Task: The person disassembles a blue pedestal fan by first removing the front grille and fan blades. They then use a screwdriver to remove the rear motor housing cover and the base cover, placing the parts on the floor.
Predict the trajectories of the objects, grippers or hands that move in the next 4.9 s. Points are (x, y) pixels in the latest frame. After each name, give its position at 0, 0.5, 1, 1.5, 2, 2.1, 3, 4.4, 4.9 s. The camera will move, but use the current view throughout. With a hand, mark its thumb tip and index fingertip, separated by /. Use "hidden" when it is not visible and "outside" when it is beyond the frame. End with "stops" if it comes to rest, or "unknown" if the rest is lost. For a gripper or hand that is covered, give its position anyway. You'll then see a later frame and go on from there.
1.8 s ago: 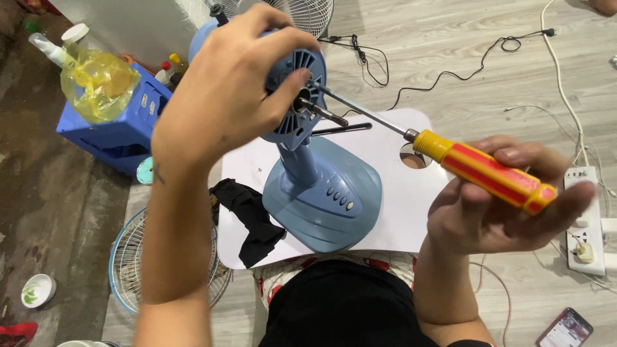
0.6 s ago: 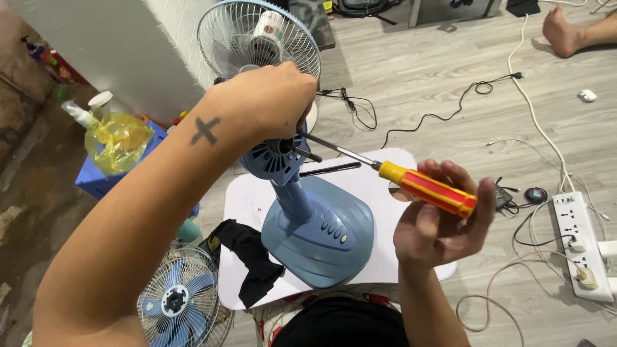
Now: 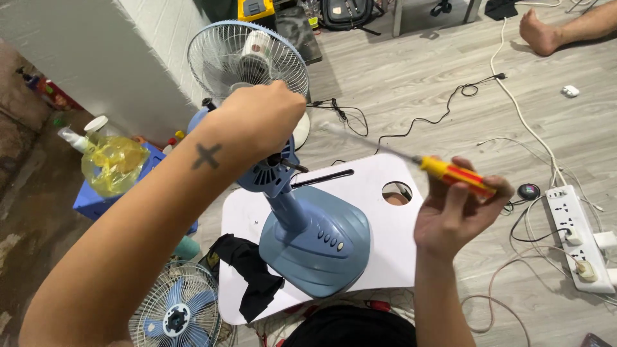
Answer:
red and yellow screwdriver: (432, 166) (395, 199) (383, 228) hidden hidden hidden (336, 229) stops
round blue slotted motor cover: (267, 172) (267, 164) (266, 155) stops
left hand: (280, 133)/(288, 133) (296, 131)/(309, 127) (292, 105)/(284, 99) (300, 213)/(233, 184) (301, 176)/(224, 163) (299, 176)/(224, 163) (300, 176)/(226, 165) (297, 180)/(226, 177) (296, 182)/(225, 176)
right hand: (447, 190)/(473, 181) (410, 202)/(426, 203) (382, 237)/(387, 228) (285, 139)/(284, 132) (286, 135)/(281, 134) (287, 134)/(283, 135) (280, 134)/(283, 136) (288, 146)/(287, 141) (285, 144)/(285, 137)

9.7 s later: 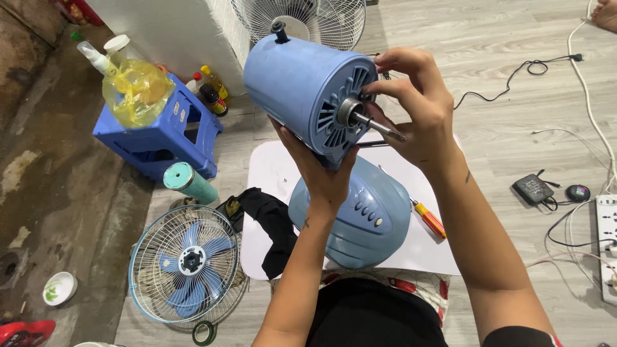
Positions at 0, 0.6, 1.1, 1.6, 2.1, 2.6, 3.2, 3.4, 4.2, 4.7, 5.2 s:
round blue slotted motor cover: (344, 109) (344, 109) (344, 109) (344, 109) (344, 109) (344, 109) (344, 109) (344, 109) (344, 109) (343, 111) (364, 121)
left hand: (358, 146)/(286, 130) (356, 146)/(286, 128) (361, 143)/(282, 120) (357, 140)/(281, 118) (358, 140)/(280, 118) (360, 141)/(281, 118) (361, 141)/(281, 118) (355, 152)/(285, 129) (275, 193)/(275, 186) (287, 169)/(252, 136) (311, 158)/(298, 110)
right hand: (359, 102)/(364, 89) (360, 106)/(365, 87) (361, 93)/(356, 93) (366, 91)/(354, 89) (361, 98)/(354, 92) (366, 92)/(356, 94) (367, 96)/(359, 91) (376, 102)/(378, 88) (354, 191)/(385, 143) (312, 158)/(375, 82) (329, 174)/(396, 96)

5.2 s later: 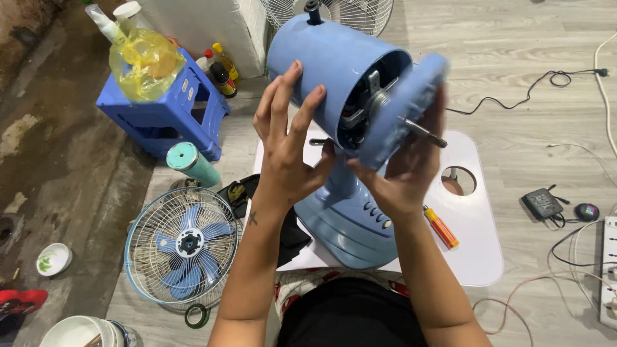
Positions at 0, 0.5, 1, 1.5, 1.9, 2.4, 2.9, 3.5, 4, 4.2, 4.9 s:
red and yellow screwdriver: (431, 216) (431, 216) (431, 216) (431, 216) (431, 216) (431, 216) (431, 216) (431, 216) (431, 216) (431, 216) (500, 228)
blue pedestal fan body: (342, 164) (342, 154) (342, 154) (342, 154) (349, 149) (348, 155) (345, 155) (345, 155) (341, 155) (341, 155) (397, 130)
round blue slotted motor cover: (403, 111) (336, 246) (199, 265) hidden hidden hidden (199, 260) stops
black oscillation knob: (313, 13) (313, 13) (313, 13) (313, 13) outside outside (443, 242) (494, 314) (486, 314) stops
left hand: (329, 145)/(325, 92) (330, 269)/(332, 249) (204, 262)/(190, 248) (280, 68)/(277, 24) (320, 1)/(318, 1) outside (352, 238)/(347, 213) (358, 168)/(271, 107) (363, 156)/(283, 99) (381, 149)/(315, 110) (427, 129)/(433, 108)
right hand: (349, 164)/(438, 87) (335, 265)/(352, 240) (355, 224)/(372, 190) (338, 160)/(433, 65) (318, 142)/(389, 77) (331, 144)/(385, 106) (351, 241)/(348, 231) (493, 309)/(497, 310) (518, 261)/(524, 255) (464, 230)/(470, 213) (498, 244)/(503, 227)

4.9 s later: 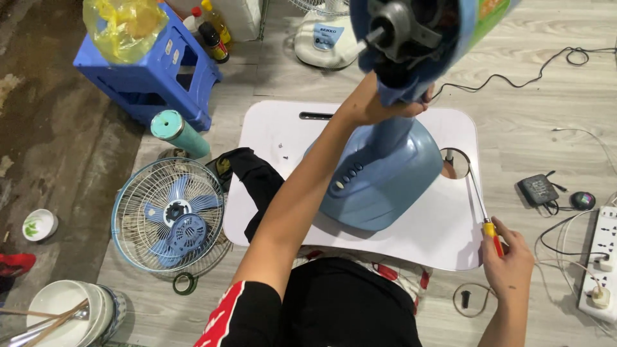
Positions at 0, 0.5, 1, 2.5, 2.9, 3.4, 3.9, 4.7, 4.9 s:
red and yellow screwdriver: (488, 226) (503, 214) (521, 203) (515, 184) (564, 180) outside outside outside outside
blue pedestal fan body: (390, 114) (401, 98) (401, 118) (422, 100) (422, 102) (427, 110) (419, 113) stops
left hand: (421, 115)/(429, 92) (403, 111)/(440, 74) (436, 133)/(422, 101) (447, 6)/outside outside outside outside stops
right hand: (487, 237)/(495, 220) (471, 241)/(481, 223) (475, 231)/(483, 218) (456, 218)/(463, 199) (479, 217)/(494, 199) (564, 215)/(609, 193) outside outside outside

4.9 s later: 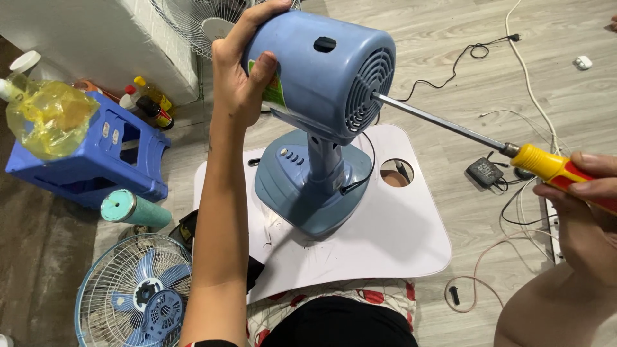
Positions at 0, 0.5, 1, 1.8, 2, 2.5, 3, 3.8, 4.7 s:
red and yellow screwdriver: (528, 157) (526, 156) (531, 158) (495, 116) (504, 123) (512, 138) (513, 138) (513, 136) (507, 134)
blue pedestal fan body: (324, 147) (324, 146) (322, 146) (317, 134) (319, 136) (319, 146) (320, 148) (319, 144) (320, 143)
left hand: (276, 60)/(287, 7) (272, 60)/(284, 7) (275, 60)/(286, 6) (362, 41)/(334, 43) (355, 35)/(342, 18) (362, 63)/(354, 31) (340, 147)/(352, 34) (336, 135)/(358, 41) (336, 131)/(346, 37)
right hand: (545, 187)/(584, 185) (594, 248)/(594, 172) (598, 212)/outside (551, 145)/(594, 139) (557, 158)/(603, 145) (585, 195)/(598, 164) (588, 190)/(603, 163) (586, 179)/(598, 157) (572, 187)/(594, 165)

